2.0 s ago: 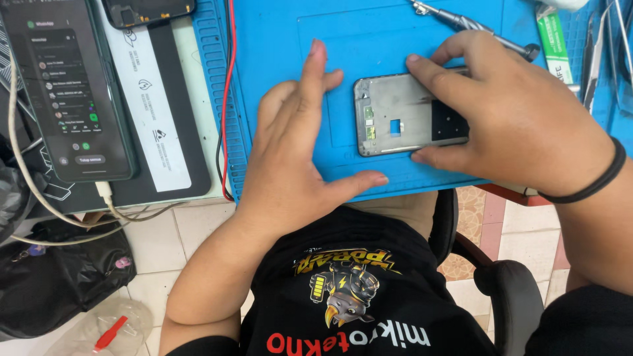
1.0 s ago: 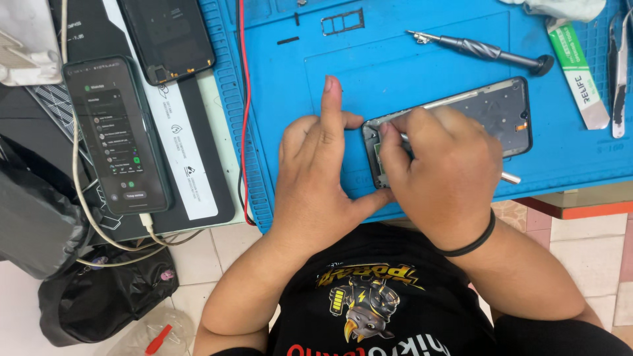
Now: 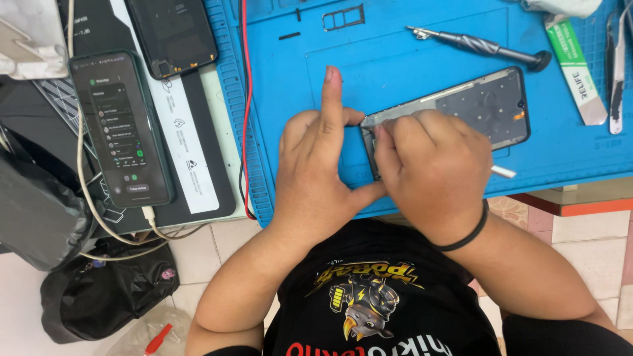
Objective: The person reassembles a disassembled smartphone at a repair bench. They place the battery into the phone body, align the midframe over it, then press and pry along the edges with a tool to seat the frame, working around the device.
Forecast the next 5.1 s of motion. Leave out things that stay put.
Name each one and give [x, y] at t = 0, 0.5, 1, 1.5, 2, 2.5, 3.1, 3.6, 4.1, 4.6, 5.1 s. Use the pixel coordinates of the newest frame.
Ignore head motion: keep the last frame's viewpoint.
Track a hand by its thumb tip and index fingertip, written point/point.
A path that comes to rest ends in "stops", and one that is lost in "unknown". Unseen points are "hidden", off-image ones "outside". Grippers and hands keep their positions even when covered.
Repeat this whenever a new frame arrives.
grey smartphone midframe: [445, 125] [447, 122] [447, 123] [448, 120] [448, 121] [452, 126] [455, 134] stops
silver metal precision knife: [443, 149] [442, 147] [450, 156] [448, 161] [458, 171] [466, 173] [469, 163] [477, 228] [473, 210] [469, 190] [465, 169]
left hand: [387, 177]/[330, 71] [392, 179]/[332, 72] [389, 177]/[346, 78] [386, 172]/[356, 85] [387, 177]/[365, 92] [385, 189]/[366, 106] [388, 188]/[361, 109] [410, 259]/[401, 247] [263, 207]/[261, 221] [269, 163]/[250, 168] [381, 321]/[391, 263]
right hand: [380, 127]/[398, 142] [382, 130]/[402, 144] [381, 137]/[402, 152] [385, 143]/[403, 158] [389, 165]/[410, 174] [396, 172]/[417, 179] [400, 178]/[424, 179] [430, 243]/[442, 232] [585, 139]/[578, 133] [561, 174]/[573, 169] [405, 145]/[429, 156]

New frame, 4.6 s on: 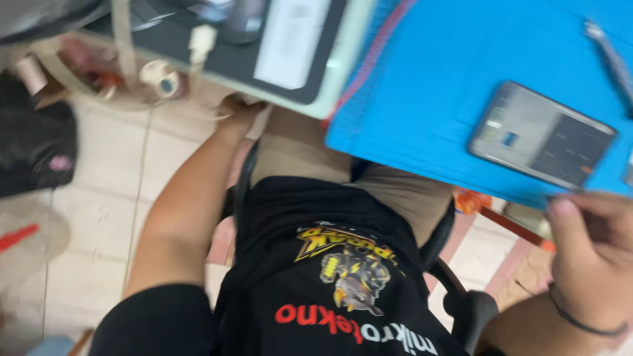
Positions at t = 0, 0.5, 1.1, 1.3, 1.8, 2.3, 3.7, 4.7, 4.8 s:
grey smartphone midframe: [540, 137] [540, 137] [526, 145] [528, 143] [528, 142] [511, 150] [484, 160] [481, 157] [480, 157]
silver metal precision knife: [532, 190] [543, 169] [535, 146] [538, 156] [528, 185] [618, 156] [554, 146] [572, 144] [567, 150]
left hand: [284, 88]/[257, 83] [384, 279]/[413, 230] [448, 162]/[547, 5] [449, 158]/outside [450, 156]/[553, 19] [450, 170]/[544, 48] [477, 130]/[482, 91] [472, 143]/[487, 91] [470, 141]/[486, 89]
right hand: [557, 212]/[564, 212] [498, 126]/[518, 145] [501, 100]/[516, 119] [492, 112]/[510, 127] [472, 156]/[489, 172] [498, 168]/[550, 127] [507, 108]/[523, 126] [503, 111]/[531, 126] [502, 121]/[528, 133]

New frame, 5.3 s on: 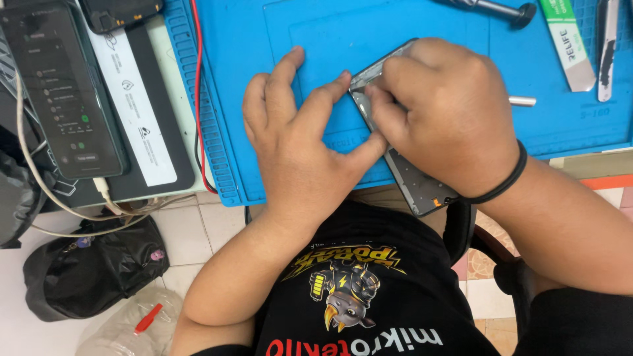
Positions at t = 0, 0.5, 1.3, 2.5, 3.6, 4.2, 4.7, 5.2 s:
silver metal precision knife: [445, 96] [443, 97] [452, 105] [460, 149] [463, 183] [440, 183] [462, 180] [472, 197]
left hand: [375, 127]/[347, 83] [376, 127]/[348, 80] [375, 129]/[347, 78] [383, 185]/[371, 92] [387, 212]/[381, 104] [394, 200]/[379, 105] [401, 227]/[377, 106] [400, 221]/[376, 106]
right hand: [375, 92]/[398, 95] [380, 92]/[398, 93] [373, 99]/[393, 100] [387, 134]/[413, 146] [389, 158]/[414, 172] [370, 171]/[391, 179] [395, 161]/[415, 174] [397, 175]/[419, 190]

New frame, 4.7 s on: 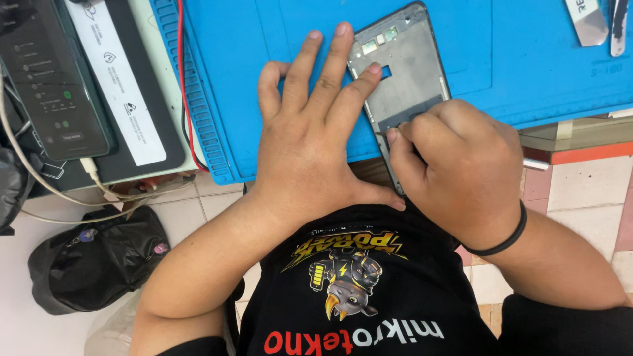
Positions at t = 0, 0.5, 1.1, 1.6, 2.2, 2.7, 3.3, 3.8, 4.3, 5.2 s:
silver metal precision knife: [464, 149] [475, 166] [478, 176] [486, 188] [483, 190] [497, 154] [470, 188] [505, 152] [523, 155] [598, 148]
left hand: [400, 202]/[372, 71] [400, 197]/[372, 72] [404, 187]/[372, 72] [402, 194]/[372, 71] [390, 202]/[375, 71] [381, 211]/[372, 71] [389, 221]/[387, 200] [380, 187]/[411, 166] [361, 197]/[400, 159] [221, 143]/[213, 150]
right hand: [393, 133]/[414, 145] [396, 147]/[419, 161] [403, 167]/[422, 176] [406, 177]/[423, 185] [408, 191]/[427, 195] [420, 179]/[444, 176] [420, 191]/[424, 190] [477, 152]/[491, 145] [480, 145]/[485, 142] outside/[605, 79]

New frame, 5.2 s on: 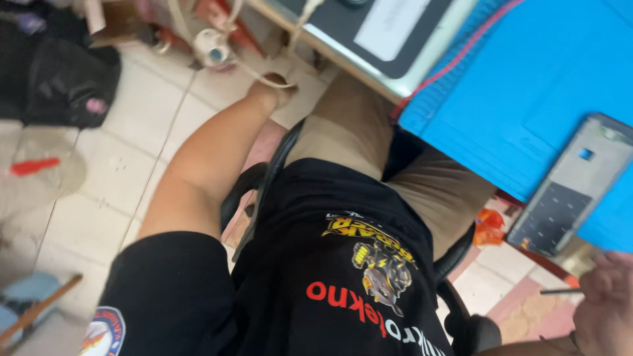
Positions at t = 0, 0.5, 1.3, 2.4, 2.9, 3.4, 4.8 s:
grey smartphone midframe: [572, 185] [572, 185] [611, 199] [623, 197] [626, 197] [617, 196] [556, 188]
silver metal precision knife: [574, 291] [586, 265] [619, 197] [573, 204] [565, 215] [561, 236] [597, 259]
left hand: [308, 74]/[287, 71] [353, 57]/[343, 64] [506, 212]/[613, 139] [499, 194]/outside [501, 186]/outside [491, 191]/[625, 110] [325, 134]/[311, 134]
right hand: outside/[611, 253] [506, 199]/[622, 186] [556, 205]/outside [549, 156]/[557, 167] [534, 164]/[545, 172] [510, 193]/[524, 197] [499, 203]/[584, 220]

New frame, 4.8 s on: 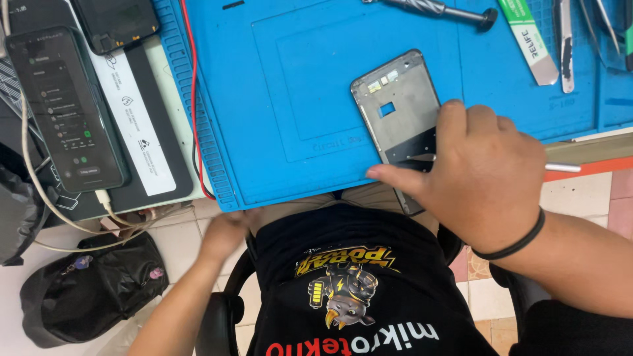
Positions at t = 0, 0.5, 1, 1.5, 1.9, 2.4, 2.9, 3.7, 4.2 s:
grey smartphone midframe: [408, 132] [411, 132] [409, 131] [409, 132] [411, 131] [401, 140] stops
silver metal precision knife: [494, 162] [457, 99] [444, 98] [440, 101] [447, 106] [444, 120] [431, 113] [445, 142] [445, 170]
left hand: [262, 201]/[258, 205] [326, 270]/[315, 257] [380, 134]/[291, 43] [375, 138]/[288, 45] [373, 138]/[297, 46] [388, 156]/[318, 54] [394, 152]/[298, 53] [384, 151]/[342, 64] [378, 211]/[369, 96]
right hand: [380, 176]/[457, 136] [425, 97]/[436, 75] [381, 92]/[400, 89] [377, 93]/[401, 96] [373, 106]/[400, 107] [376, 113]/[404, 117] [377, 91]/[399, 104] [382, 132]/[409, 141] [380, 150]/[402, 162]

